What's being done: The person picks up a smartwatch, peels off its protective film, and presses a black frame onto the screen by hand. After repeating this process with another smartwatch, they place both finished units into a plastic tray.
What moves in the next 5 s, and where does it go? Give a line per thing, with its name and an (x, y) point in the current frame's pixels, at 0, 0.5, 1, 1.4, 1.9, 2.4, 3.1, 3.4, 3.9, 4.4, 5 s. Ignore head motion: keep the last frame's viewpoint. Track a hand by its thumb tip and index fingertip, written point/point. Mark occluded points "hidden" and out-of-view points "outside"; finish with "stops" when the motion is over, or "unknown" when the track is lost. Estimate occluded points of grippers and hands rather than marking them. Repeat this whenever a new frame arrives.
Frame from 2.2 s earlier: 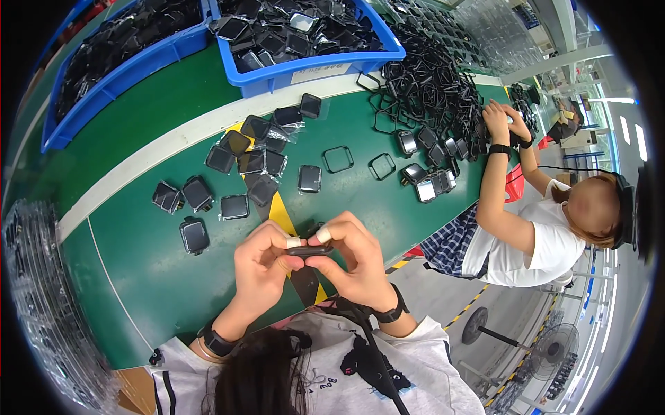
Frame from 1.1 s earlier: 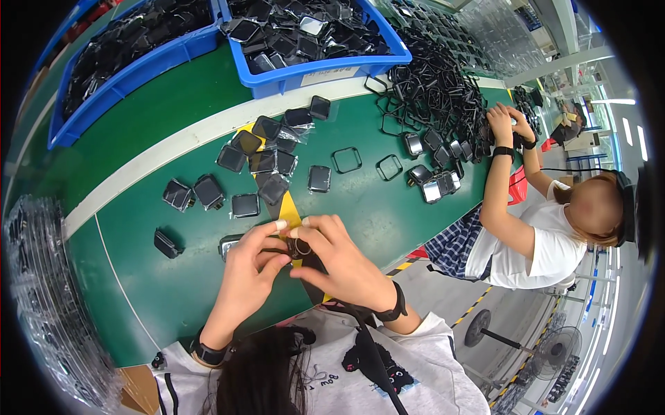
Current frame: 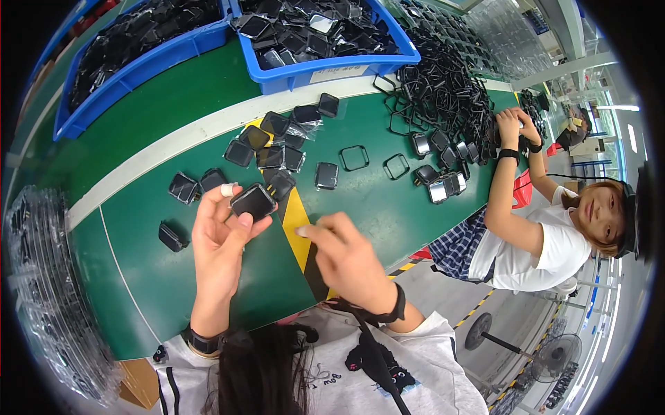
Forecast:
black smartwatch body: (253, 203) (287, 231) (255, 240) stops
black smartwatch body: (425, 175) (425, 175) (429, 177) (381, 217) (349, 219) (354, 214) (356, 215) (348, 216) (350, 230) (350, 227) (300, 241)
dark glass watch cover: hidden (359, 212) (380, 201) (395, 193) (380, 250) (378, 244) (358, 216) (348, 219) (349, 232) (350, 229) (299, 242)
left hand: (247, 214)/(242, 184) (282, 239)/(294, 212) (239, 238)/(251, 219) (363, 224)/(359, 184) (351, 240)/(348, 192) (345, 237)/(347, 193) (349, 239)/(350, 194) (347, 236)/(349, 197) (337, 232)/(343, 221) (342, 233)/(343, 210) (294, 246)/(292, 225)
right hand: (323, 251)/(307, 235) (363, 226)/(368, 213) (423, 188)/(438, 161) (387, 233)/(395, 199) (391, 255)/(402, 256) (388, 252)/(399, 255) (358, 226)/(373, 198) (352, 230)/(360, 203) (348, 235)/(356, 222) (354, 244)/(358, 222) (423, 197)/(440, 182)

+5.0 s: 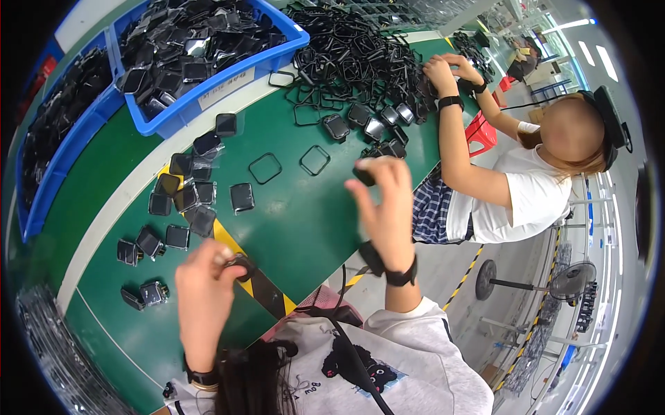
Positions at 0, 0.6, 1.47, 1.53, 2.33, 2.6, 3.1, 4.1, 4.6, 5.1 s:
black smartwatch body: (239, 268) (177, 303) stops
smartwatch with colorful display: (366, 173) (286, 221) (192, 214) (197, 216) (228, 229) (232, 229) (231, 233) (243, 242) (246, 251) (232, 272)
dark glass watch cover: (239, 269) (216, 286) hidden hidden hidden hidden hidden hidden hidden hidden
dark glass watch cover: (242, 197) (242, 197) (252, 225) (250, 238) (272, 297) (290, 377) (270, 345) (254, 243) (255, 250) (235, 272)
left hand: (237, 273)/(226, 255) (290, 252)/(275, 216) (201, 229)/(182, 197) (206, 231)/(186, 198) (237, 249)/(218, 208) (242, 249)/(225, 208) (240, 250)/(224, 209) (258, 255)/(247, 225) (250, 255)/(246, 249) (229, 268)/(226, 258)
right hand: (353, 182)/(365, 161) (284, 225)/(289, 202) (267, 224)/(257, 214) (271, 230)/(262, 229) (285, 298)/(299, 301) (317, 362)/(335, 373) (306, 325)/(311, 345) (264, 247)/(261, 228) (260, 257)/(266, 243) (360, 172)/(375, 152)

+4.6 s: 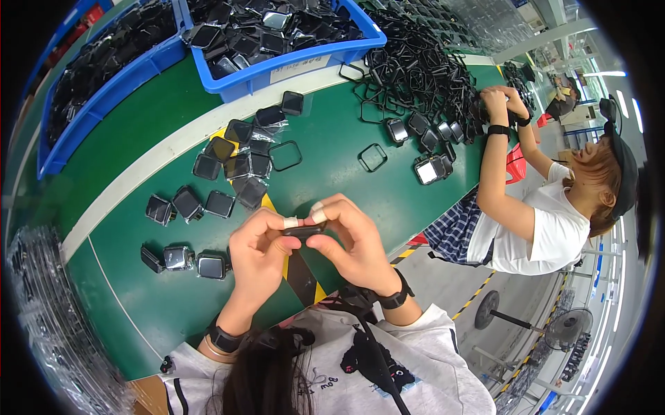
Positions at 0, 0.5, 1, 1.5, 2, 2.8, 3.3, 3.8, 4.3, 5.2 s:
smartwatch with colorful display: (303, 230) (276, 250) (269, 257) (261, 266) stops
black smartwatch body: (426, 171) (426, 170) (315, 218) (242, 180) (250, 189) (290, 214) (291, 219) (279, 214) (295, 218) (276, 221)
dark glass watch cover: (303, 232) (271, 251) hidden hidden hidden hidden hidden hidden hidden hidden
dark glass watch cover with film: (292, 103) (292, 103) (292, 103) (291, 100) (320, 179) (311, 243) (309, 255) (304, 258) (306, 247) (337, 281)
left hand: (294, 236)/(294, 229) (266, 246)/(265, 235) (300, 232)/(304, 197) (236, 196)/(228, 167) (247, 204)/(241, 174) (284, 235)/(292, 236) (284, 240)/(292, 244) (273, 232)/(277, 222) (286, 240)/(286, 203) (278, 232)/(273, 197)
right hand: (306, 240)/(316, 227) (411, 177)/(429, 162) (324, 235)/(328, 205) (297, 107)/(294, 91) (331, 189)/(325, 186) (323, 250)/(316, 255) (315, 260)/(312, 266) (316, 261)/(313, 266) (315, 249)/(316, 236) (338, 255)/(343, 243)

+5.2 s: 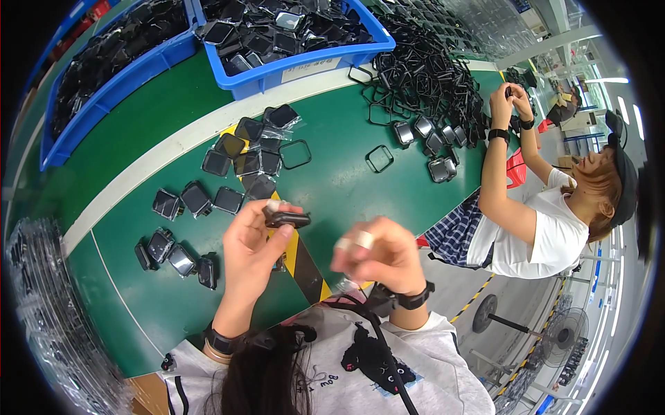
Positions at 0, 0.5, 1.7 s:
black smartwatch body: (288, 219) (287, 209) (318, 232)
dark glass watch cover with film: (348, 278) (341, 248) (325, 240)
left hand: (288, 230)/(284, 196) (290, 229)/(278, 188) (321, 260)/(318, 210)
right hand: (348, 253)/(354, 242) (342, 252)/(339, 232) (331, 245)/(336, 220)

